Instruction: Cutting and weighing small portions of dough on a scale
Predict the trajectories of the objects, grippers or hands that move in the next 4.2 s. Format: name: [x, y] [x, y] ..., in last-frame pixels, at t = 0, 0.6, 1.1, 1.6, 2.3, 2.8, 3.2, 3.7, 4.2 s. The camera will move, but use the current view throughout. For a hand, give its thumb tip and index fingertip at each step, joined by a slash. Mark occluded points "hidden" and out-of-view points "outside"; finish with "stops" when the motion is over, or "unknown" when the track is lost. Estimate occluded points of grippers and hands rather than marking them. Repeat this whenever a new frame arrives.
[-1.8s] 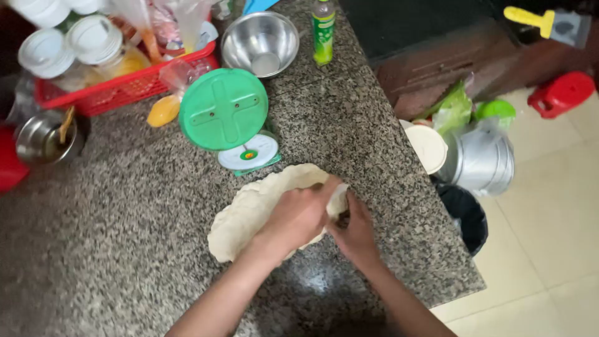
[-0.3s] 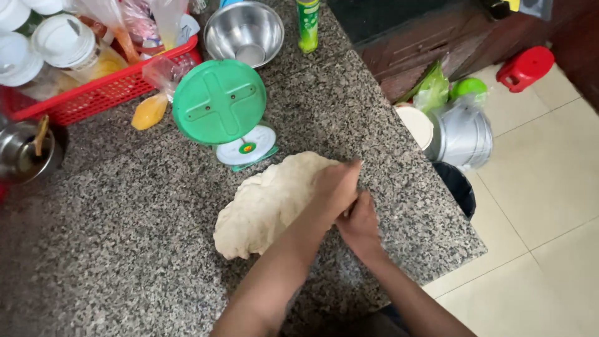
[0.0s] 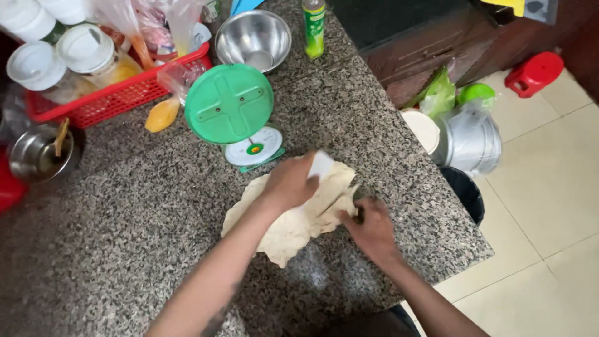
white plastic dough scraper: [319, 168] [317, 208] [323, 215] [318, 194] [294, 236] [237, 303] [280, 297] [285, 296] [294, 285]
dough strip, cut down to a piece: [335, 212] [319, 213] [320, 195] [290, 230] [265, 234] [249, 327] outside outside outside
left hand: [317, 179]/[313, 158] [310, 221]/[315, 204] [314, 226]/[326, 208] [316, 201]/[313, 179] [283, 260]/[296, 241] [238, 300]/[231, 293] [279, 285]/[266, 276] [300, 300]/[284, 297] [303, 308]/[296, 298]
right hand: [340, 211]/[357, 201] [325, 220]/[337, 198] [319, 233]/[333, 216] [314, 254]/[335, 222] [284, 265]/[298, 242] [316, 290]/[302, 264] [311, 274]/[305, 254] [309, 293]/[293, 270] [308, 285]/[299, 275]

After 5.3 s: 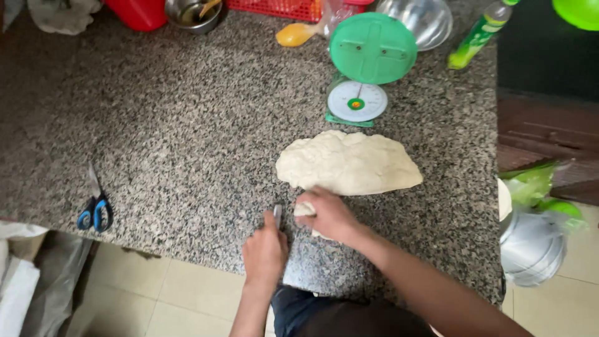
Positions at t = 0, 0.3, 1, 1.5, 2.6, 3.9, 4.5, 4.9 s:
white plastic dough scraper: [277, 217] [278, 208] [311, 230] [336, 227] [296, 215] [316, 236] [278, 263] [287, 263]
dough strip, cut down to a piece: [326, 234] [326, 234] [344, 235] [351, 236] [362, 244] stops
small dough piece: [304, 210] [383, 87] [380, 63] [380, 63] [380, 63] [348, 194] [307, 236] [312, 237]
small dough piece: hidden hidden hidden [320, 225] [340, 170] [346, 57] stops
left hand: [277, 234]/[271, 222] [274, 229]/[273, 215] [319, 241]/[314, 235] [332, 256]/[332, 236] [291, 238]/[291, 223] [299, 241]/[309, 236] [264, 266]/[279, 252] [283, 266]/[292, 253]
right hand: [298, 222]/[298, 208] [374, 100]/[380, 64] [336, 230]/[336, 211] [342, 239]/[335, 223] [331, 178]/[328, 155] [348, 193]/[342, 178] [307, 233]/[296, 226] [305, 244]/[292, 234]

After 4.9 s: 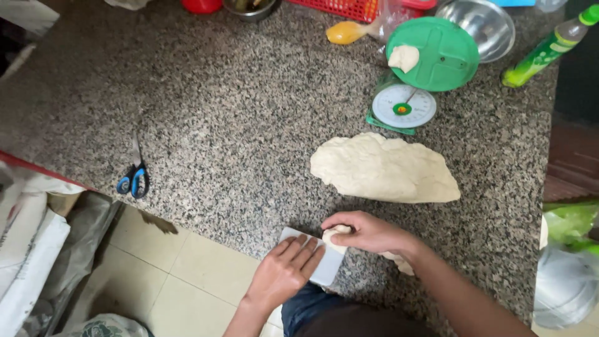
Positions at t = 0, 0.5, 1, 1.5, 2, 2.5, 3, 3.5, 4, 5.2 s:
white plastic dough scraper: [315, 256] [302, 241] [302, 230] [300, 213] [323, 211] [349, 224] [359, 205] [310, 218] [311, 210] [382, 239]
dough strip, cut down to a piece: [399, 261] [399, 261] [372, 235] [342, 223] [350, 228] [358, 230] [359, 235] [360, 240] [360, 240] [365, 239]
small dough piece: [336, 235] [277, 100] [262, 136] stops
small dough piece: [403, 58] [403, 58] [403, 58] [403, 58] [403, 58] [403, 58] [403, 58] [403, 58] [403, 58] [387, 263]
small dough piece: hidden hidden hidden hidden hidden [335, 214] [335, 214] [334, 207] [436, 53] [447, 57]
left hand: [311, 258]/[321, 246] [290, 251]/[294, 235] [295, 247]/[295, 227] [297, 227]/[295, 212] [324, 234]/[321, 220] [343, 249]/[344, 233] [354, 220]/[353, 210] [307, 239]/[303, 221] [305, 228]/[303, 207] [380, 266]/[376, 247]
right hand: [333, 240]/[321, 229] [275, 94]/[276, 74] [366, 256]/[379, 222] [329, 229]/[339, 206] [348, 243]/[350, 216] [352, 239]/[349, 225] [352, 241]/[348, 219] [327, 215]/[327, 203] [414, 45]/[429, 37] [391, 271]/[384, 253]

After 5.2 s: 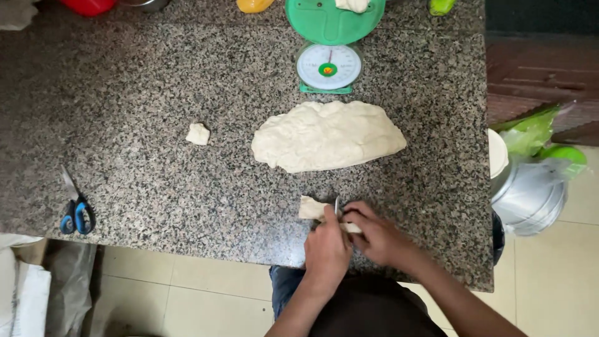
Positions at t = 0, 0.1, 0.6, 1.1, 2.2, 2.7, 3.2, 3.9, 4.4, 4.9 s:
white plastic dough scraper: [337, 208] [336, 205] [283, 215] [268, 224] [319, 203] [295, 233] [277, 202] [316, 206] [302, 206] [270, 244]
small dough piece: [352, 227] [351, 228] [349, 196] [216, 108] [220, 121] stops
small dough piece: [352, 4] [352, 4] [352, 4] [352, 4] [352, 4] [352, 4] [352, 4] [365, 43] [319, 150] [286, 223]
small dough piece: hidden hidden hidden hidden [304, 204] [304, 204] [316, 89] [315, 1] stops
left hand: [340, 235]/[333, 217] [339, 232]/[336, 216] [287, 219]/[271, 209] [271, 231]/[260, 222] [321, 231]/[313, 207] [286, 260]/[288, 233] [276, 223]/[270, 204] [297, 224]/[311, 209] [290, 215]/[296, 214] [256, 251]/[259, 248]
right hand: [352, 236]/[344, 221] [358, 240]/[340, 206] [345, 204]/[339, 192] [211, 126]/[224, 80] [326, 215]/[317, 202] [307, 225]/[310, 191] [310, 106]/[311, 69] [354, 48]/[361, 32] [319, 157]/[318, 141] [287, 221]/[276, 213]

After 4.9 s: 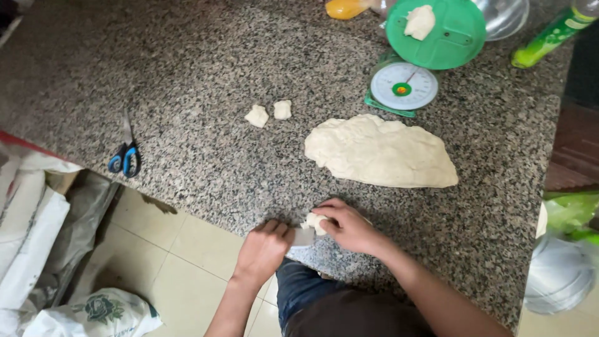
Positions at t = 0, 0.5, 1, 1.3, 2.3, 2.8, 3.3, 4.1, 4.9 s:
white plastic dough scraper: [300, 238] [271, 227] [272, 216] [275, 214] [318, 200] [344, 202] [345, 202] [308, 193] [303, 191]
dough strip, cut down to a piece: [359, 227] [359, 227] [359, 227] [359, 227] [332, 203] [330, 203] [327, 199] [443, 60] [452, 37]
small dough piece: [316, 223] [312, 228] [294, 189] [244, 125] [243, 146] stops
small dough piece: [419, 22] [419, 22] [419, 22] [419, 22] [419, 22] [419, 22] [419, 22] [419, 22] [268, 41]
left hand: [285, 240]/[289, 238] [262, 239]/[266, 225] [262, 229]/[265, 223] [260, 227]/[263, 228] [316, 223]/[316, 207] [338, 227]/[338, 206] [336, 215]/[341, 204] [304, 210]/[299, 192] [297, 210]/[295, 190]
right hand: [323, 221]/[313, 210] [315, 235]/[301, 218] [293, 204]/[286, 191] [232, 145]/[240, 107] [338, 220]/[348, 195] [346, 215]/[346, 211] [345, 216]/[347, 211] [439, 69]/[470, 22] [251, 47]/[255, 7]

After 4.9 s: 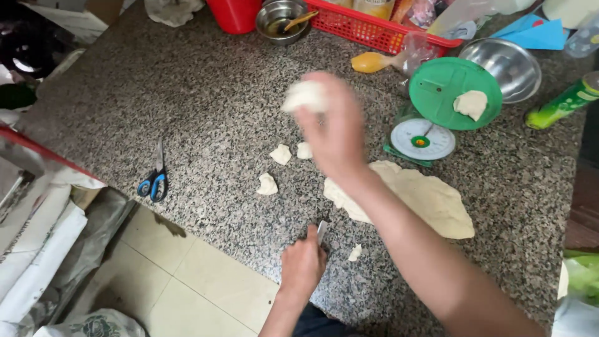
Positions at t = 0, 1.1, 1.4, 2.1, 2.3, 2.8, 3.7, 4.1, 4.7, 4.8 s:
white plastic dough scraper: [321, 232] [290, 183] [416, 191] [489, 214] [480, 215] [480, 227] [433, 218] [437, 225] [391, 199] [389, 207]
small dough piece: [304, 96] [241, 156] stops
long dough strip: hidden hidden hidden hidden hidden hidden [432, 226] [447, 240] [421, 240] [423, 245]
left hand: [315, 250]/[314, 230] [291, 189]/[287, 179] [407, 195]/[414, 186] [470, 217]/[489, 208] [461, 220]/[477, 209] [461, 229]/[476, 224] [414, 218]/[426, 213] [419, 226]/[436, 219] [373, 199]/[392, 195] [368, 201]/[395, 200]
right hand: [295, 107]/[304, 77] [296, 230]/[300, 211] [428, 232]/[459, 238] [461, 220]/[479, 221] [461, 220]/[479, 221] [466, 226]/[481, 221] [415, 213]/[438, 226] [410, 231]/[434, 230] [373, 208]/[398, 216] [371, 210]/[397, 210]

